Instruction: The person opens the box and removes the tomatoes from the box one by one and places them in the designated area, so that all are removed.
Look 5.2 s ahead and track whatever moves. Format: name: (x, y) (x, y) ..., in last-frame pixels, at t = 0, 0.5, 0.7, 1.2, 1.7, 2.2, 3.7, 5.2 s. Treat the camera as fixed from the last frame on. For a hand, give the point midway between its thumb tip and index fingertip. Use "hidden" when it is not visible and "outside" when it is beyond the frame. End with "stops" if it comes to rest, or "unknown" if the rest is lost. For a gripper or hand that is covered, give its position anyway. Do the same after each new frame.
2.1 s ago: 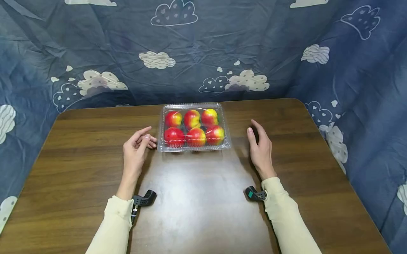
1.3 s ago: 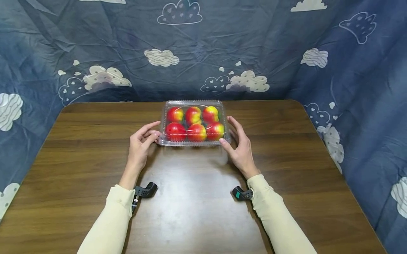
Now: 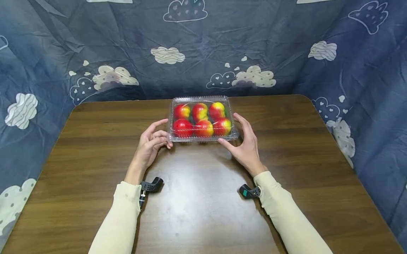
left hand: (172, 129) (172, 129) (171, 129) (172, 129) (173, 136) stops
right hand: (233, 127) (222, 127) (213, 128) (205, 128) (205, 129) (204, 129) (210, 121) (236, 89)

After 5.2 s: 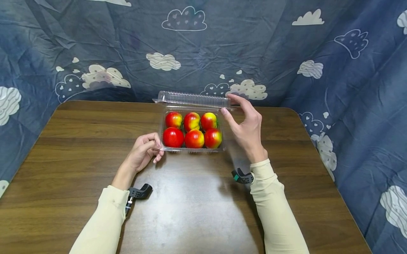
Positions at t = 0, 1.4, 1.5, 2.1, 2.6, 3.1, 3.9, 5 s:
right hand: (231, 103) (234, 110) (233, 110) (229, 113) (227, 116) stops

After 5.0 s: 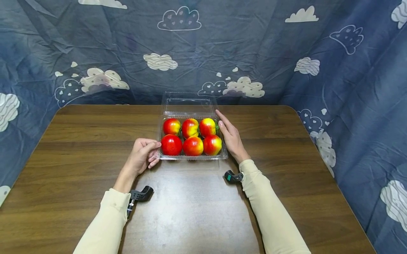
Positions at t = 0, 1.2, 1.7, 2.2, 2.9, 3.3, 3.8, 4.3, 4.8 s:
left hand: (161, 150) (167, 131) stops

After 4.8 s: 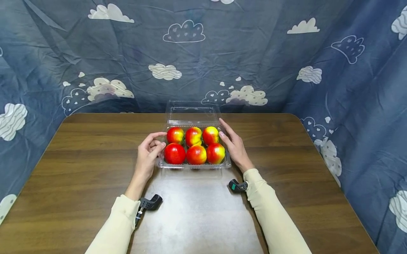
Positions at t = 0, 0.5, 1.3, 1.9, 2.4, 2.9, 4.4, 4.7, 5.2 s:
red and yellow tomato: (216, 153) (216, 153) (216, 153) (216, 152) (215, 152) (219, 148) (240, 138) (240, 138) (244, 137)
right hand: (225, 126) (226, 127) (225, 143) (219, 149) (220, 150) (224, 145) (246, 134) stops

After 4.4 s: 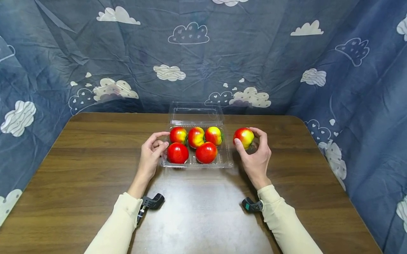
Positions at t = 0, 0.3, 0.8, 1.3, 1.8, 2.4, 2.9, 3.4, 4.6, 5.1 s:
right hand: (249, 134) (248, 134) (250, 133) (247, 133) (245, 132) (246, 131) (246, 128) (238, 130) (221, 125) (218, 131)

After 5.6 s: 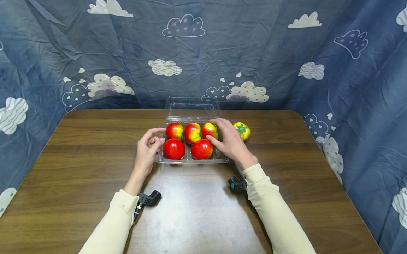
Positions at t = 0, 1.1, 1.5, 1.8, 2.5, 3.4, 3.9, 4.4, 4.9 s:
red and yellow tomato: (210, 131) (210, 132) (212, 127) (215, 123) (221, 117) (227, 118) (239, 115) (256, 113) (265, 116)
right hand: (214, 130) (215, 130) (216, 125) (220, 121) (228, 116) (232, 115) (241, 112) (257, 109) (266, 113)

